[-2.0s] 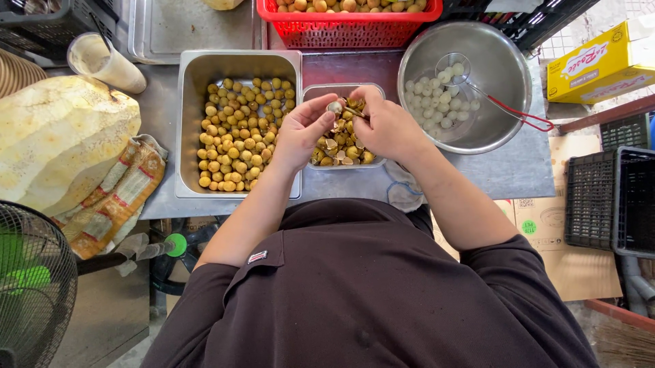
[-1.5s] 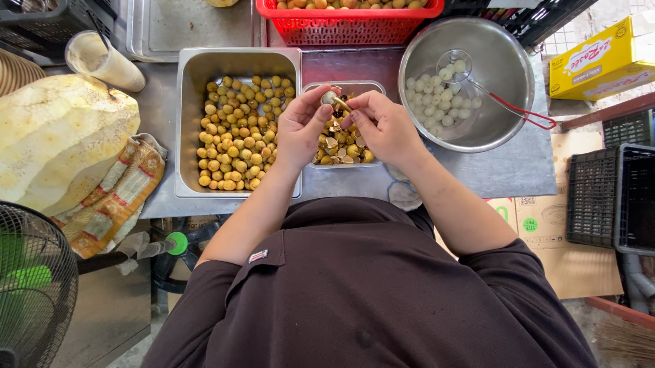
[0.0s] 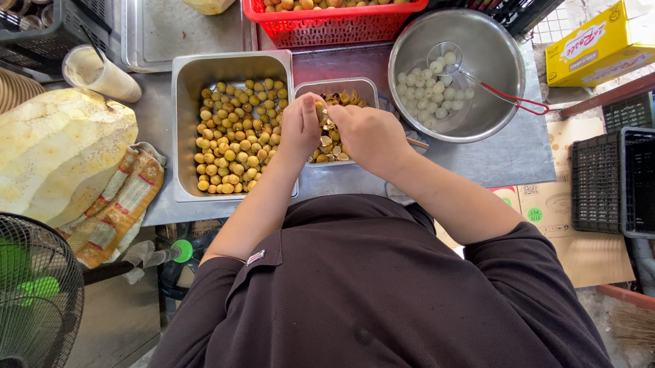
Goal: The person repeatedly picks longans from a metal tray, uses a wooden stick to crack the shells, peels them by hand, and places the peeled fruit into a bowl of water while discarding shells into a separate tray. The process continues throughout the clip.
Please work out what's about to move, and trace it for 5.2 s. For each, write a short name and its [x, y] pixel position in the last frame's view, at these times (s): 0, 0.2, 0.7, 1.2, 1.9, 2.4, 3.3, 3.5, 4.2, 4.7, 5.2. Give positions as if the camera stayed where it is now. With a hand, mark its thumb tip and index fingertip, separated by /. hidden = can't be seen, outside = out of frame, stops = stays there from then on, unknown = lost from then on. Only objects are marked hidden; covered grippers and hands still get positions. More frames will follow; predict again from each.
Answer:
small wooden-handled pitting tool: [413, 142] [412, 141] [413, 141] [337, 120] [349, 116] [348, 108] [357, 122] [366, 114] [346, 119] [334, 120] hidden
longan fruit: [319, 108] [321, 111] [322, 112] [329, 119] [340, 112] [329, 112] hidden hidden hidden hidden hidden
left hand: [310, 96]/[323, 109] [312, 84]/[324, 122] [316, 91]/[324, 106] [321, 90]/[329, 124] [337, 111]/[345, 102] [327, 107]/[336, 105] [323, 56]/[314, 47] [209, 110]/[187, 94] [225, 113]/[208, 77] [234, 139]/[226, 128] [304, 84]/[308, 76]
right hand: [339, 125]/[335, 116] [338, 126]/[337, 119] [336, 122]/[334, 117] [342, 121]/[335, 130] [351, 116]/[345, 128] [356, 109]/[344, 110] [353, 133]/[358, 124] [358, 122]/[370, 125] [340, 129]/[337, 122] [339, 119]/[331, 121] [352, 115]/[341, 96]

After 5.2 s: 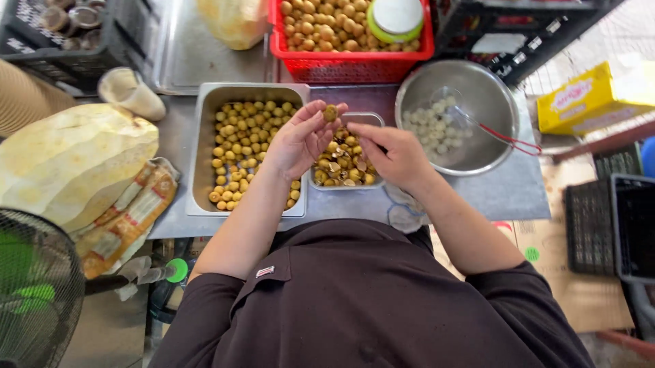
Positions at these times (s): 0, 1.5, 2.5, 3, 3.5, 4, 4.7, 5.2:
small wooden-handled pitting tool: hidden [342, 130] [412, 164] [415, 162] [382, 146] [355, 132] [342, 120] [348, 117]
longan fruit: [330, 112] [321, 123] [324, 134] [330, 138] [329, 146] [326, 134] [330, 129] [328, 123]
left hand: [318, 113]/[322, 106] [313, 128]/[319, 111] [317, 111]/[328, 133] [327, 132]/[329, 132] [321, 130]/[324, 147] [323, 136]/[325, 133] [325, 129]/[332, 120] [324, 130]/[320, 117]
right hand: [361, 142]/[352, 125] [348, 141]/[351, 127] [335, 145]/[346, 144] [337, 144]/[348, 144] [340, 153]/[337, 160] [349, 137]/[350, 135] [341, 128]/[344, 118] [356, 126]/[348, 104]

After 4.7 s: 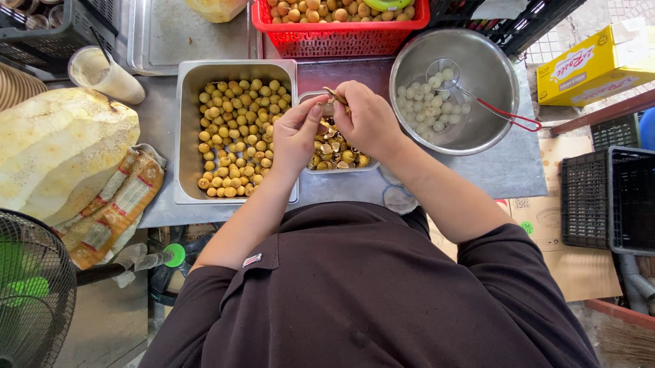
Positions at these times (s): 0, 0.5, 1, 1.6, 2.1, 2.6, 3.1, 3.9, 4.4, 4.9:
small wooden-handled pitting tool: [338, 97] [344, 94] hidden hidden hidden [403, 161] [408, 158] [360, 151] [387, 146] [426, 138]
longan fruit: [325, 107] [323, 100] [338, 110] [333, 104] [420, 83] hidden hidden hidden hidden hidden
longan fruit: hidden hidden hidden hidden hidden hidden hidden hidden [279, 104] [311, 112]
left hand: [319, 107]/[327, 97] [319, 109]/[315, 94] [330, 118]/[333, 105] [327, 108]/[335, 114] [299, 127]/[293, 108] [225, 183]/[210, 150] [213, 132]/[203, 104] [261, 140]/[256, 136] [273, 120]/[275, 94] [302, 112]/[315, 104]
right hand: [336, 105]/[339, 95] [353, 104]/[344, 79] [345, 113]/[330, 97] [353, 117]/[340, 98] [440, 95]/[442, 74] [395, 168]/[405, 156] [401, 165]/[409, 141] [369, 156]/[359, 148] [338, 142]/[322, 126] [335, 129]/[310, 100]

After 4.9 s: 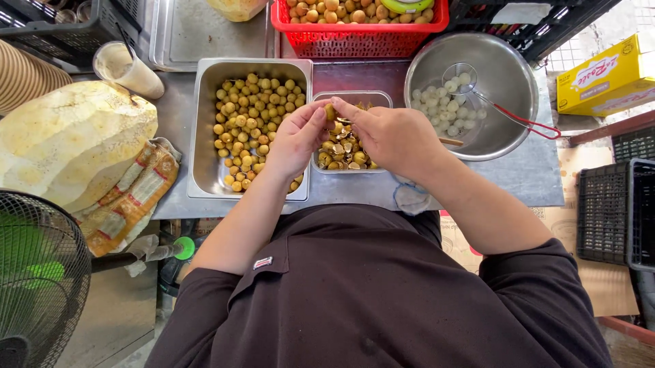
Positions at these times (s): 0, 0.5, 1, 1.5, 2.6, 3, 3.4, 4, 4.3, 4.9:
small wooden-handled pitting tool: [446, 141] [449, 149] [356, 114] [345, 115] [426, 141] [405, 129] [385, 118] [356, 102] [356, 101] [367, 102]
longan fruit: [331, 111] [335, 117] [342, 120] [332, 108] [338, 121] [338, 131] [335, 128] [344, 103] [340, 104] [329, 89]
left hand: [321, 111]/[335, 103] [330, 117]/[342, 111] [334, 122]/[346, 112] [330, 117]/[334, 95] [333, 109]/[332, 123] [335, 113]/[327, 141] [330, 111]/[340, 134] [340, 105]/[344, 96] [339, 108]/[343, 92] [319, 91]/[326, 78]
right hand: [355, 128]/[333, 99] [361, 133]/[340, 108] [361, 115]/[351, 99] [352, 119]/[347, 120] [355, 136]/[357, 134] [351, 136]/[346, 145] [349, 131]/[340, 138] [350, 109]/[349, 99] [348, 107]/[348, 98] [357, 108]/[358, 111]

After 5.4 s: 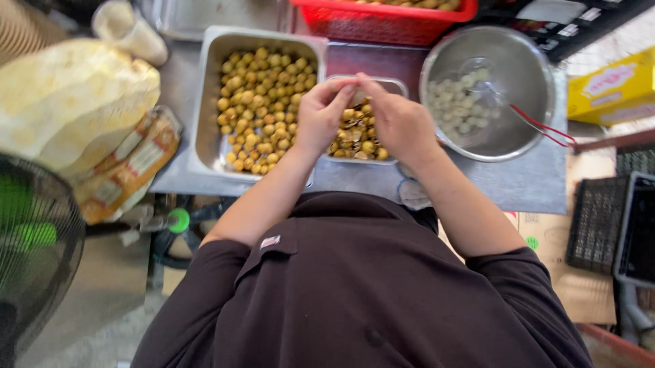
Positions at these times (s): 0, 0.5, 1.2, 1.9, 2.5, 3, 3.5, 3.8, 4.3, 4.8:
small wooden-handled pitting tool: hidden hidden [412, 154] [422, 154] [406, 158] [407, 158] [399, 153] [418, 150] [460, 143] [412, 130]
longan fruit: [357, 94] [476, 63] hidden hidden hidden hidden hidden hidden hidden hidden
longan fruit: hidden hidden hidden hidden hidden hidden hidden [314, 82] [345, 102] [360, 113]
left hand: [350, 89]/[357, 82] [349, 114]/[352, 108] [260, 120]/[263, 109] [269, 119]/[267, 106] [257, 102]/[235, 69] [282, 80]/[280, 75] [289, 81]/[294, 67] [305, 75]/[323, 82] [336, 91]/[353, 96] [353, 99]/[367, 117]
right hand: [372, 104]/[361, 74] [486, 80]/[489, 50] [404, 160]/[414, 152] [411, 165]/[428, 124] [398, 171]/[409, 127] [411, 164]/[409, 136] [402, 160]/[396, 149] [377, 138]/[366, 119] [369, 120]/[349, 88] [386, 95]/[377, 90]

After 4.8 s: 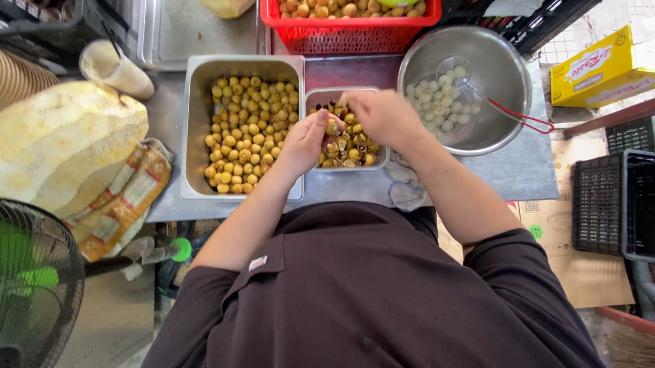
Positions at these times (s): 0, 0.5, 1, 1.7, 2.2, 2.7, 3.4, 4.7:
small wooden-handled pitting tool: [382, 137] [354, 132] [355, 130] [397, 161] [363, 126] [426, 159] [426, 157] [347, 126]
longan fruit: [333, 127] [333, 112] [328, 112] [329, 108] [333, 109] [339, 120] [340, 118] [330, 125]
left hand: [324, 115]/[340, 129] [324, 113]/[332, 101] [321, 114]/[329, 102] [321, 110]/[328, 98] [324, 113]/[333, 98] [332, 121]/[339, 106] [329, 108]/[338, 110] [329, 111]/[332, 126]
right hand: [354, 107]/[346, 103] [345, 137]/[356, 138] [355, 140]/[355, 127] [395, 166]/[401, 161] [369, 138]/[366, 120] [358, 132]/[348, 119] [355, 126]/[351, 117] [354, 129]/[347, 129]

